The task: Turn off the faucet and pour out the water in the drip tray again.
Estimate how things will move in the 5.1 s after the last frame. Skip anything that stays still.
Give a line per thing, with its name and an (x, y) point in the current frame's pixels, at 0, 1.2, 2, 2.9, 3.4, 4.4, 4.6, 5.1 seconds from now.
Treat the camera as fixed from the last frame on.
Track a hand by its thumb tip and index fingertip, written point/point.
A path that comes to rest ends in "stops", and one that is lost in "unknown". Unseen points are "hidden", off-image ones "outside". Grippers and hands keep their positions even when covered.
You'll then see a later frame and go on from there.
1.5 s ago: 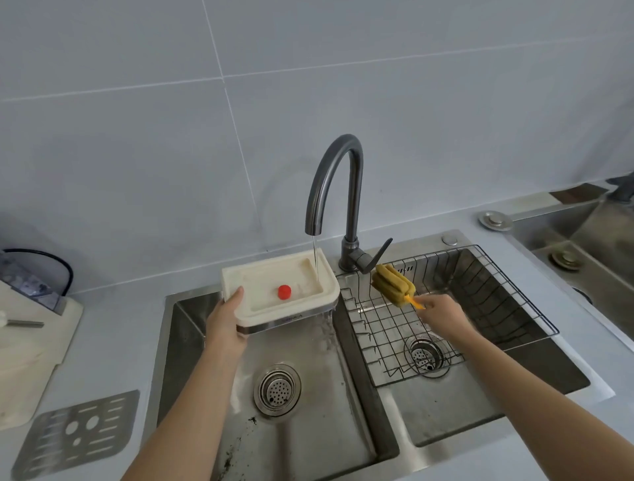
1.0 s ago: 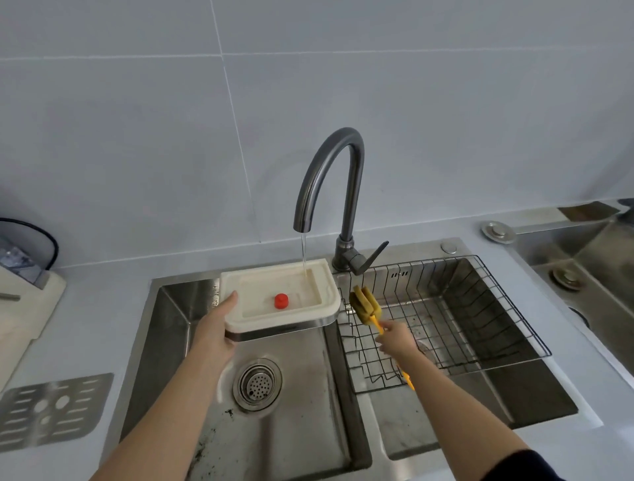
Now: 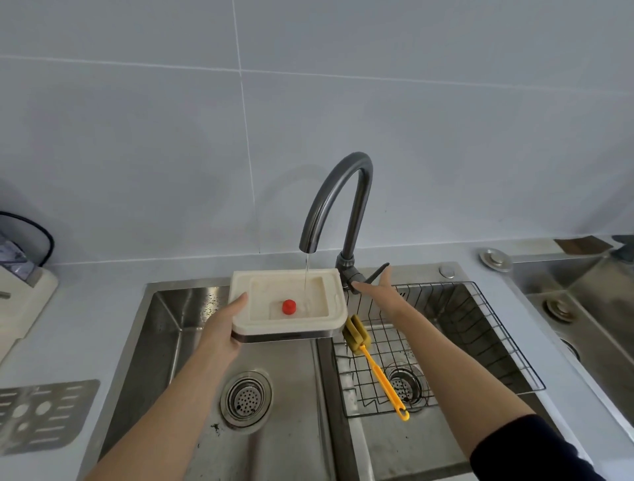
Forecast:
left hand: (251, 295)/(252, 296) (233, 292)/(236, 291) (203, 379)/(193, 308) (184, 320)/(187, 314) (191, 296)/(173, 322) (205, 296)/(183, 317) (190, 274)/(174, 292) (191, 263)/(169, 289)
right hand: (350, 285)/(388, 267) (325, 343)/(343, 271) (268, 358)/(274, 300) (260, 314)/(268, 327) (272, 317)/(267, 330) (275, 294)/(283, 324) (276, 272)/(282, 312) (285, 261)/(296, 288)

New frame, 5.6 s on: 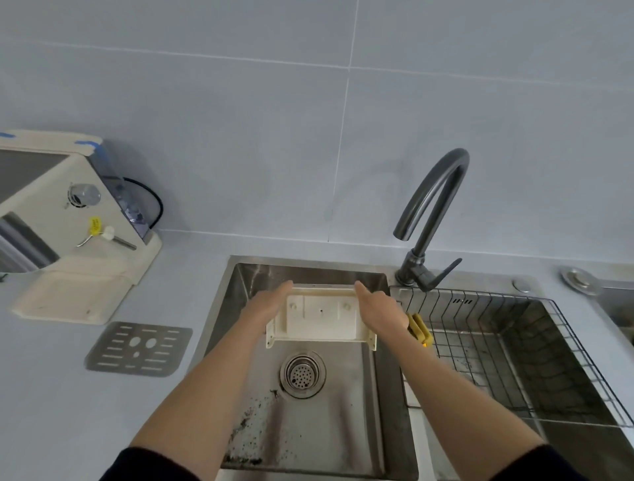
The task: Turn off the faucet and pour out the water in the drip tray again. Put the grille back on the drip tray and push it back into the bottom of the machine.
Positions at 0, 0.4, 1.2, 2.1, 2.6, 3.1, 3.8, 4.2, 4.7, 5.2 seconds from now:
left hand: (293, 279)/(272, 298) (295, 270)/(274, 288) (291, 313)/(275, 270) (89, 336)/(111, 315) (2, 434)/(32, 401) (6, 449)/(37, 414) (71, 356)/(78, 337) (95, 346)/(93, 329) (94, 348)/(86, 354) (86, 353)/(86, 355)
right hand: (365, 293)/(362, 290) (368, 277)/(364, 281) (365, 274)/(358, 285) (201, 356)/(201, 344) (119, 449)/(134, 424) (132, 456)/(133, 438) (156, 362)/(187, 349) (173, 343)/(168, 345) (184, 345)/(176, 343) (175, 353)/(165, 348)

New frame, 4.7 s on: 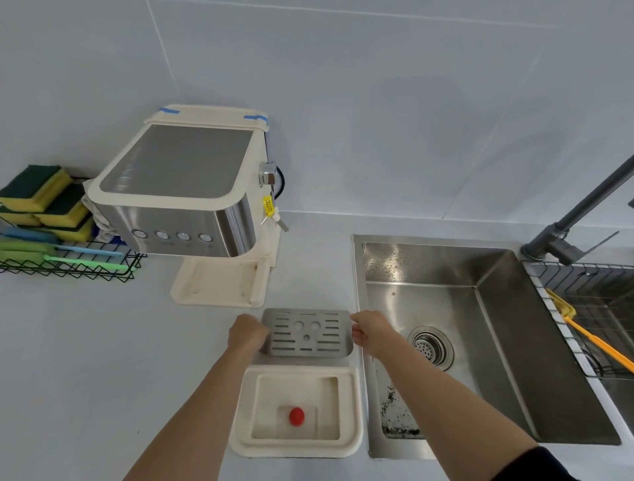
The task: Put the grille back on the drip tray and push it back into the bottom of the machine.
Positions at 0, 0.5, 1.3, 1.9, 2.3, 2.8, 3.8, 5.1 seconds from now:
slotted metal grille: (307, 333) (311, 334) (298, 408) (297, 404) (297, 403) (297, 407) (265, 340) (222, 290)
left hand: (261, 330)/(261, 337) (267, 336)/(269, 338) (257, 389)/(235, 406) (257, 386)/(235, 390) (263, 387)/(241, 377) (272, 468)/(253, 383) (238, 388)/(212, 320) (191, 314)/(186, 267)
right hand: (353, 325)/(354, 323) (357, 333)/(360, 328) (347, 390)/(359, 392) (346, 397)/(348, 393) (337, 401)/(355, 360) (317, 458)/(342, 370) (291, 384)/(300, 318) (234, 321)/(258, 274)

